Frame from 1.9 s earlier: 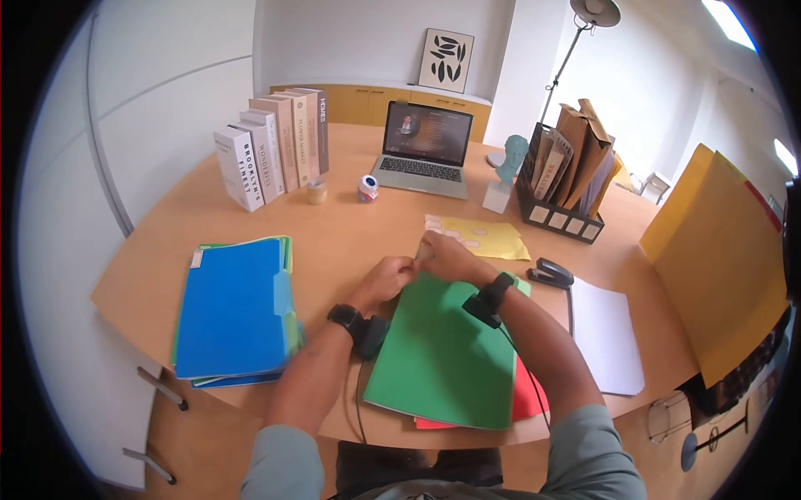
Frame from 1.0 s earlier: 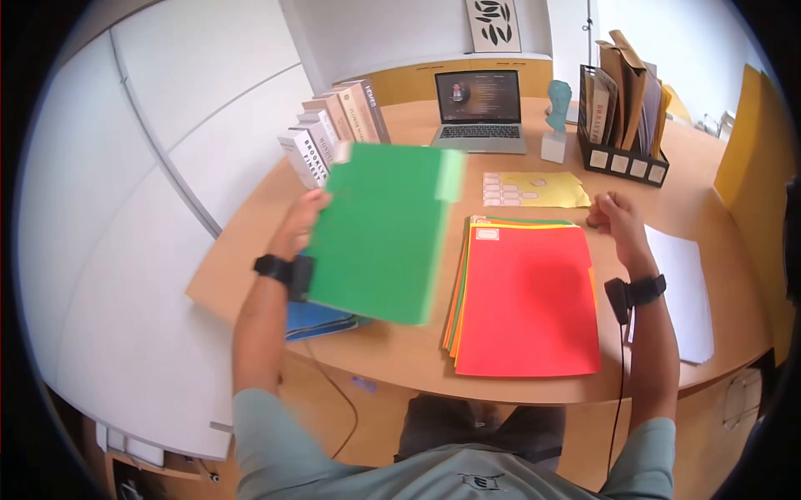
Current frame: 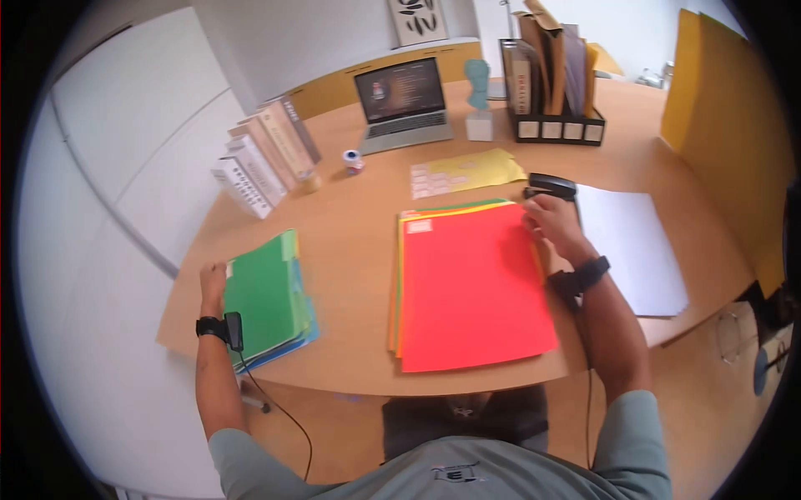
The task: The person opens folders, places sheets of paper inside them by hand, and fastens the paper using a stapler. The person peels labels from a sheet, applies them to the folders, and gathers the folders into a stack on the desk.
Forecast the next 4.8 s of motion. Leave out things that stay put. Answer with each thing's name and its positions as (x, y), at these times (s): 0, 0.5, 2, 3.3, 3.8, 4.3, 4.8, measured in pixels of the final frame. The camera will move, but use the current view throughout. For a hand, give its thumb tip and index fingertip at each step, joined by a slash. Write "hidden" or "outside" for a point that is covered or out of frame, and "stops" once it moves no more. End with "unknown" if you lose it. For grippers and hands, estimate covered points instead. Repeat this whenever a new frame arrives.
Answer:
white paper sheet: (632, 247) (632, 247) (619, 251) (630, 195) (496, 241) (477, 276) (473, 285)
left hand: (221, 261)/(227, 268) (425, 210)/(433, 207) unknown
right hand: (528, 202)/(526, 214) (535, 202)/(531, 210) (615, 192)/(624, 173) (671, 155)/(665, 157) (525, 198)/(527, 202) (510, 227)/(513, 231) (504, 230)/(509, 233)

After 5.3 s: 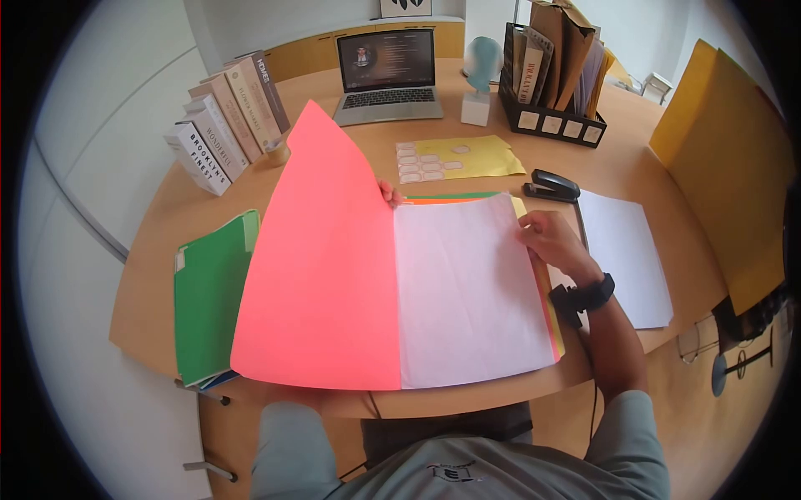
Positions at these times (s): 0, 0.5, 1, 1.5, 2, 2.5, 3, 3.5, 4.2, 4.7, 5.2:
red folder: hidden hidden (361, 283) (361, 282) (358, 279) (358, 278) (355, 279) (359, 279) (367, 279) (373, 274) (456, 288)
black stapler: (552, 186) (552, 186) (544, 183) (489, 175) (441, 187) (441, 189) (433, 187) (442, 196) (441, 210) (490, 178) (537, 190)
right hand: (519, 233)/(519, 234) (520, 237)/(522, 232) (553, 185)/(551, 172) (499, 178)/(495, 168) (447, 188)/(446, 185) (446, 193)/(444, 188) (443, 189)/(436, 185) (456, 203)/(441, 200) (458, 212)/(443, 210) (501, 185)/(495, 173) (531, 165)/(520, 155)

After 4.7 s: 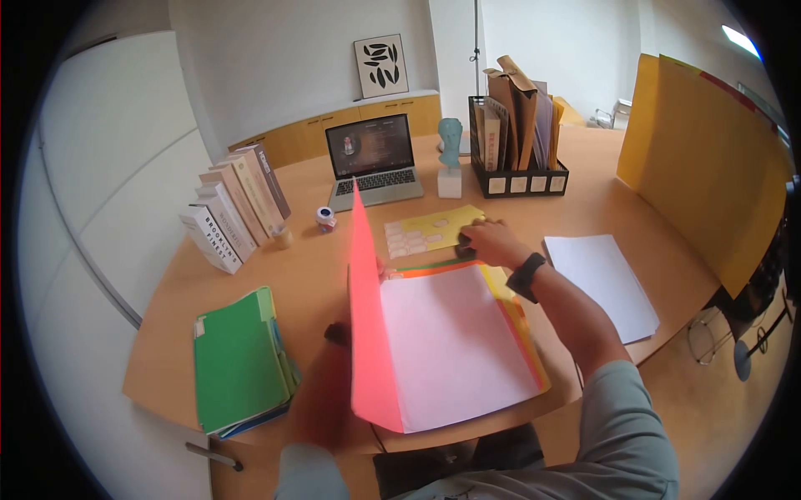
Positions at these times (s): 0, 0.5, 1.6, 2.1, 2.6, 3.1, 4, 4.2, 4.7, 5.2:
red folder: (373, 334) (447, 341) (439, 339) (434, 336) (433, 340) (420, 341) (229, 351) (232, 358) (244, 365) (244, 365)
yellow folder: (518, 321) (518, 321) (518, 321) (518, 321) (518, 321) (518, 321) (518, 321) (518, 321) (518, 321) (495, 339)
black stapler: (466, 244) (509, 246) (516, 240) stops
left hand: (361, 262)/(375, 269) (366, 280)/(364, 279) (367, 277)/(373, 274) (361, 275)/(367, 268) (365, 276)/(371, 271) (376, 271)/(382, 268) (180, 340)/(186, 341) (182, 353)/(186, 357) (354, 279)/(353, 279) (408, 300)/(396, 278)
right hand: (474, 248)/(468, 239) (498, 227)/(488, 220) (419, 243)/(420, 243) (374, 275)/(378, 269) (377, 277)/(383, 275) (391, 254)/(395, 251) (502, 255)/(494, 253) (502, 258)/(496, 257) (510, 265)/(503, 262) (503, 270)/(500, 263)

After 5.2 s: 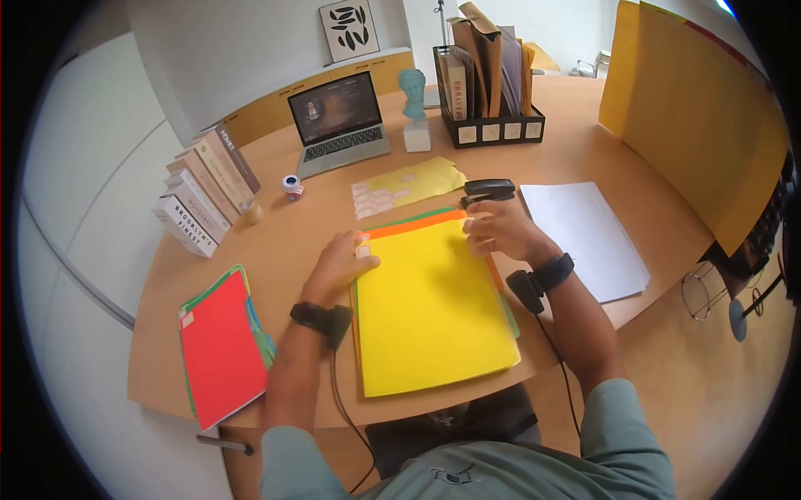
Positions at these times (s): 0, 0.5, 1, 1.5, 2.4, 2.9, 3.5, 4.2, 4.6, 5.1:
yellow folder: (433, 306) (435, 307) (422, 294) (378, 301) (355, 309) (317, 310) (309, 313) stops
white paper sheet: (588, 237) (588, 237) (588, 237) (573, 243) (567, 197) (428, 275) (428, 297) (427, 300) stops
left hand: (374, 262)/(361, 239) (374, 263)/(361, 244) (360, 235)/(359, 223) (324, 227)/(332, 221) (313, 243)/(321, 236) (309, 245)/(318, 238) (316, 237)/(325, 231) (321, 227)/(331, 222) (323, 222)/(332, 217) (323, 218)/(333, 213)
right hand: (469, 222)/(468, 216) (461, 212)/(460, 212) (424, 207)/(427, 196) (575, 192)/(584, 188) (608, 151)/(609, 161) (453, 227)/(459, 234) (450, 235)/(460, 245) (450, 240)/(468, 252) (454, 241)/(465, 237) (487, 182)/(473, 164)

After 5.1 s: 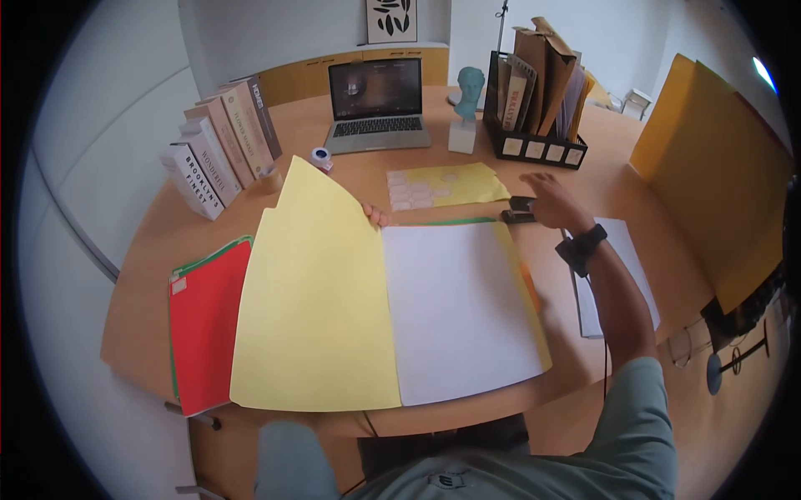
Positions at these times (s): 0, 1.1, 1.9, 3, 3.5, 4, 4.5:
yellow folder: (334, 306) (329, 319) (347, 294) (439, 290) (460, 325) (426, 308) (430, 325)
black stapler: (522, 209) (435, 212) (426, 229) (523, 209) (536, 211) stops
left hand: (366, 203)/(376, 201) (369, 205)/(378, 203) (368, 206)/(378, 205) (382, 218)/(377, 216) (378, 234)/(374, 233) (368, 229)/(371, 229) (361, 224)/(365, 222)
right hand: (538, 202)/(527, 180) (455, 213)/(430, 203) (443, 232)/(425, 225) (530, 209)/(522, 194) (424, 194)/(432, 196) (420, 202)/(428, 205) (382, 233)/(384, 219)

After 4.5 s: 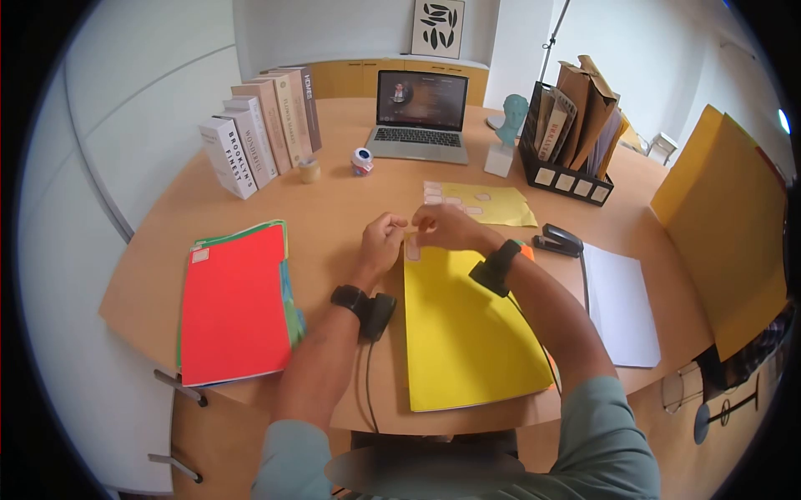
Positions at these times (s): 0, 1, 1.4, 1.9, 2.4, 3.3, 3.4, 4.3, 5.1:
yellow folder: (474, 325) (483, 322) (496, 334) (231, 293) (271, 317) stops
orange folder: (527, 252) (527, 252) (527, 252) (527, 252) (527, 252) (479, 320) (449, 313) (424, 315) (424, 313)
white paper sheet: (621, 304) (621, 304) (621, 304) (621, 304) (621, 304) (621, 304) (621, 304) (612, 307) (610, 263)
left hand: (399, 227)/(403, 226) (433, 242)/(436, 244) (419, 256)/(423, 256) (172, 270)/(180, 273) (335, 206)/(339, 201) (437, 222)/(444, 212) (437, 220)/(451, 215) (411, 211)/(430, 216) (410, 212)/(429, 215)
right hand: (420, 239)/(422, 226) (449, 210)/(446, 208) (562, 192)/(556, 187) (565, 255)/(560, 253) (566, 258)/(558, 256) (526, 218)/(500, 213) (497, 234)/(472, 227) (642, 294)/(648, 291) (657, 241)/(653, 245)

